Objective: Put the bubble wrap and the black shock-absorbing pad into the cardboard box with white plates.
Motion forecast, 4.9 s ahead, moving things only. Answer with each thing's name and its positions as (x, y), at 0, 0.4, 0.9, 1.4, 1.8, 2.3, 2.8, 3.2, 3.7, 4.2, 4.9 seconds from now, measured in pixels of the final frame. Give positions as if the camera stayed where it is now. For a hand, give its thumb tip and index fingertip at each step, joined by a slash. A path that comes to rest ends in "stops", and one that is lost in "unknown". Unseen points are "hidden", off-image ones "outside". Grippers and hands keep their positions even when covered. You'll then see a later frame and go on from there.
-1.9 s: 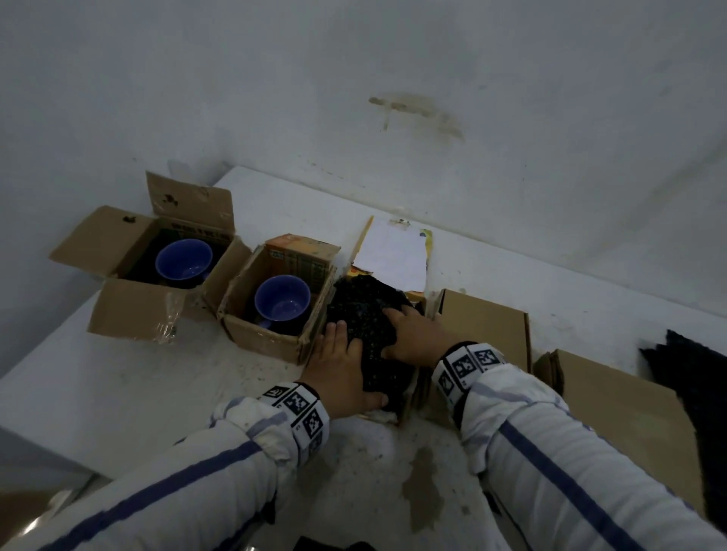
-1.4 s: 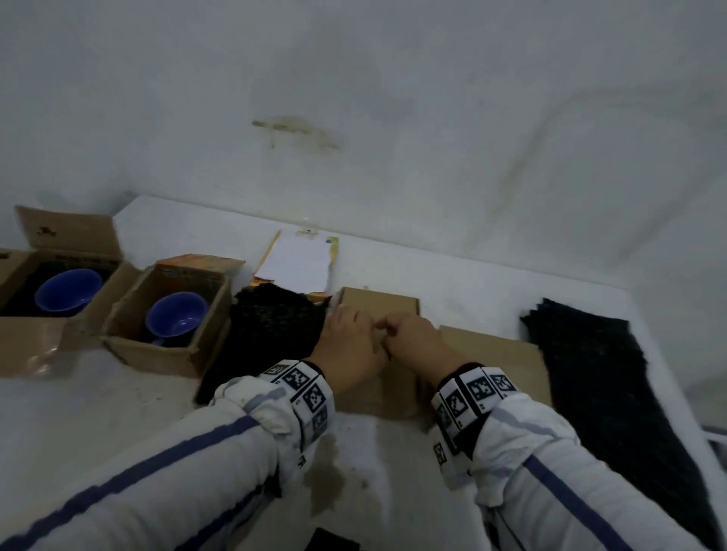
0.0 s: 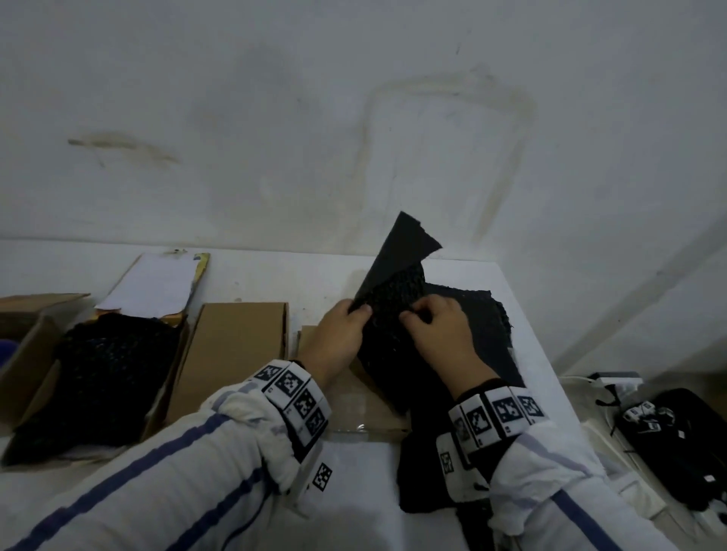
black bubble wrap sheet: (395, 312) (254, 338) (106, 299) (106, 364) (127, 359) (127, 363) (120, 363) (111, 376) stops
large black shock-absorbing pad: (471, 329) (471, 329) (471, 329) (471, 329) (471, 329) (471, 329) (471, 329) (471, 329) (471, 329) (445, 384) (441, 386)
left hand: (368, 302)/(371, 308) (195, 294)/(197, 324) (15, 315)/(17, 287) (38, 415)/(59, 399) (108, 427)/(92, 365) (117, 439)/(102, 368) (118, 436)/(99, 367) (231, 363)/(234, 338) (398, 361)/(405, 338) (407, 357)/(411, 337) (429, 362)/(412, 353)
right hand: (401, 315)/(409, 311) (282, 314)/(266, 288) (126, 329)/(122, 325) (106, 395)/(119, 396) (115, 422)/(145, 338) (121, 420)/(137, 337) (130, 420)/(123, 343) (243, 336)/(242, 324) (438, 375)/(439, 358) (447, 368)/(446, 362) (456, 371)/(455, 370)

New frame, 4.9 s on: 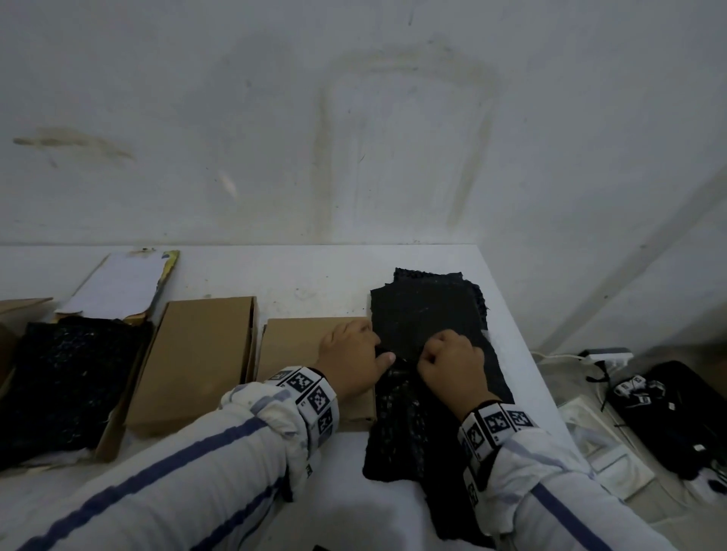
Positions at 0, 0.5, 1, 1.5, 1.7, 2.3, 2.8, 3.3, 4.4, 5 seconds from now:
large black shock-absorbing pad: (418, 373) (417, 369) (408, 365) (419, 355) (416, 345) (357, 311) (213, 319) (84, 377) (116, 387) (123, 390)
left hand: (392, 350)/(378, 342) (393, 324)/(383, 336) (362, 338)/(379, 329) (376, 313)/(381, 319) (357, 297)/(357, 295) (304, 247)/(312, 282) (155, 301)/(170, 291) outside (86, 398)/(66, 336) (93, 385)/(64, 336)
right hand: (422, 358)/(422, 356) (429, 348)/(428, 349) (445, 339)/(463, 338) (474, 328)/(476, 313) (479, 316)/(477, 296) (373, 268)/(373, 266) (216, 300)/(234, 299) (116, 358)/(99, 348) (87, 405)/(107, 325) (92, 395)/(106, 328)

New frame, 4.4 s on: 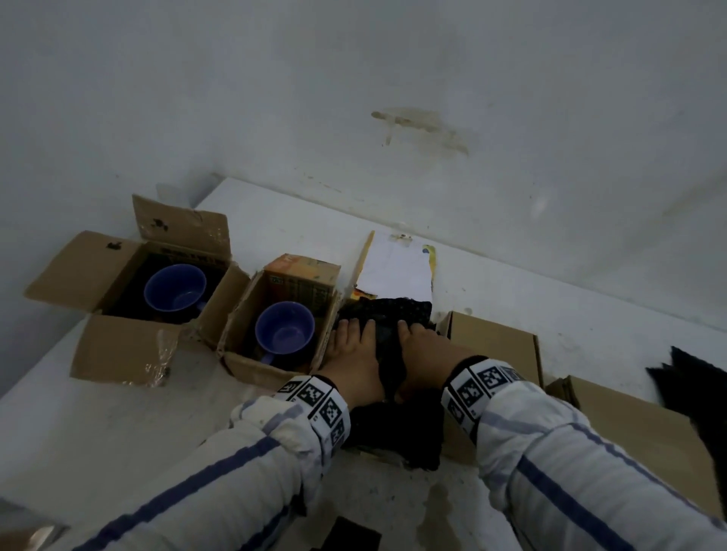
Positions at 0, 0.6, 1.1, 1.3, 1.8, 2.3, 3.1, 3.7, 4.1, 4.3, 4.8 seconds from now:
left hand: (393, 392)/(370, 317) (394, 378)/(367, 316) (382, 383)/(372, 320) (380, 386)/(378, 341) (393, 440)/(377, 348) (393, 436)/(379, 348) (390, 435)/(379, 348) (393, 439)/(379, 348) (420, 414)/(379, 349) (410, 414)/(380, 348) (412, 410)/(381, 344)
right hand: (393, 399)/(400, 317) (392, 388)/(392, 317) (399, 430)/(393, 333) (394, 422)/(390, 331) (391, 362)/(390, 319) (378, 325)/(380, 313) (398, 358)/(396, 339) (417, 385)/(394, 327) (416, 375)/(402, 321) (409, 342)/(397, 333) (413, 334)/(406, 321)

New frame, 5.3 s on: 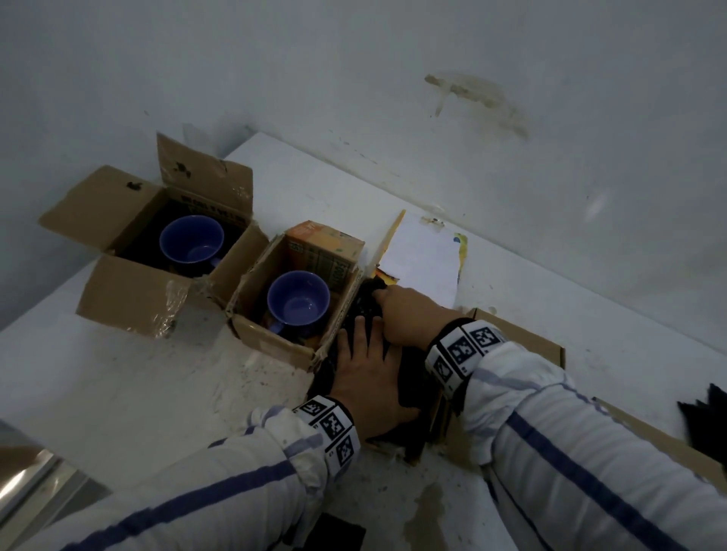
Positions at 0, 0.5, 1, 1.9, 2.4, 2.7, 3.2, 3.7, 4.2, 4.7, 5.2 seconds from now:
large black shock-absorbing pad: (409, 369) (412, 362) (398, 371) (393, 363) (394, 363) (393, 420) (393, 420) hidden hidden hidden hidden
left hand: (421, 405)/(399, 325) (418, 407)/(397, 330) (400, 390)/(394, 332) (352, 394)/(379, 348) (354, 396)/(379, 348) (348, 396)/(356, 388) (363, 410)/(367, 415) (354, 449)/(358, 455) (349, 456)/(352, 454) (348, 448)/(349, 451) (371, 418)/(369, 426)
right hand: (377, 316)/(376, 304) (411, 312)/(401, 300) (407, 365)/(412, 308) (440, 290)/(450, 277) (448, 289)/(447, 288) (465, 368)/(441, 339) (411, 376)/(428, 382) (405, 422)/(433, 376) (412, 428)/(420, 413) (417, 463)/(424, 414) (436, 420)/(441, 436)

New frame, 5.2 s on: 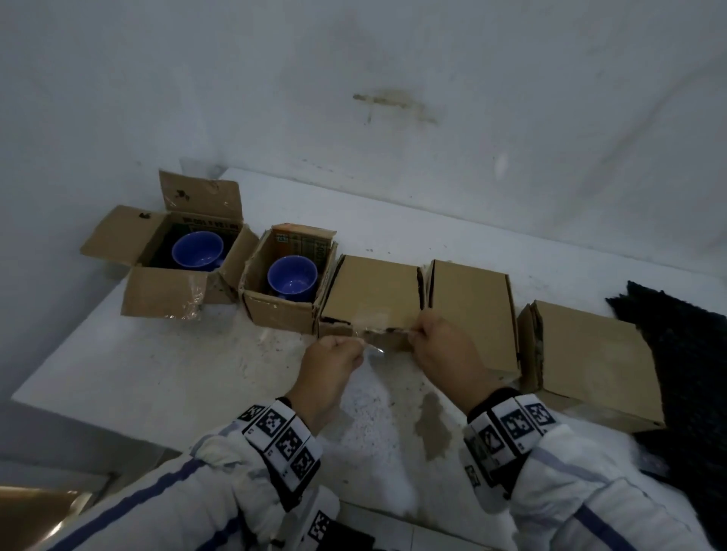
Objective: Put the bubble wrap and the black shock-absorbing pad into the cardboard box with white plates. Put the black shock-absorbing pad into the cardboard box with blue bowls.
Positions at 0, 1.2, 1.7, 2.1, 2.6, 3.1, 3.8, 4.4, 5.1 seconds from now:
flat cardboard box with white-lined lid: (373, 301) (375, 283) (383, 280) (383, 290) stops
left hand: (365, 340)/(366, 348) (365, 281)/(322, 245) (378, 298)/(358, 270) (381, 320)/(363, 296) (383, 321)/(362, 296) (371, 313)/(361, 295) (357, 325)/(359, 301) (375, 339)/(384, 306) (622, 336)/(630, 317)
right hand: (411, 326)/(418, 336) (413, 283)/(417, 290) (414, 292)/(418, 287) (394, 316)/(408, 301) (398, 321)/(411, 306) (404, 319)/(411, 305) (410, 336)/(408, 312) (423, 332)/(416, 326) (687, 348)/(675, 334)

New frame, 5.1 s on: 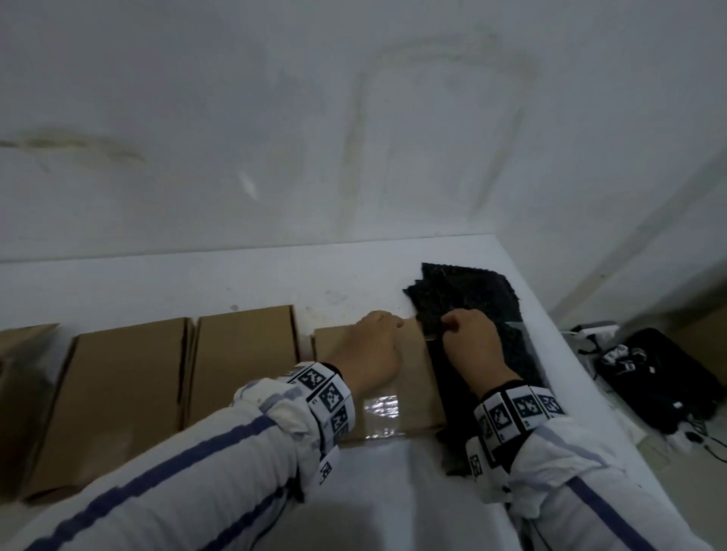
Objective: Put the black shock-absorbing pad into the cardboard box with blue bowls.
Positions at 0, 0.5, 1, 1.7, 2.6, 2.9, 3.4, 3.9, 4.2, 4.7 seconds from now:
small black pad piece: (437, 327) (443, 332) (336, 298) outside outside hidden hidden hidden hidden hidden
small black pad piece: hidden hidden hidden hidden hidden hidden (457, 326) (457, 326) (459, 330) (326, 330)
left hand: (390, 344)/(400, 317) (424, 337)/(421, 314) (344, 298)/(339, 288) outside outside outside (305, 332)/(314, 306) (401, 333)/(410, 320) (410, 339)/(417, 313) (308, 317)/(306, 315)
right hand: (451, 331)/(445, 317) (464, 330)/(455, 335) (337, 288)/(329, 275) outside outside outside (324, 325)/(308, 323) (455, 353)/(464, 342) (469, 336)/(475, 347) (294, 300)/(296, 305)

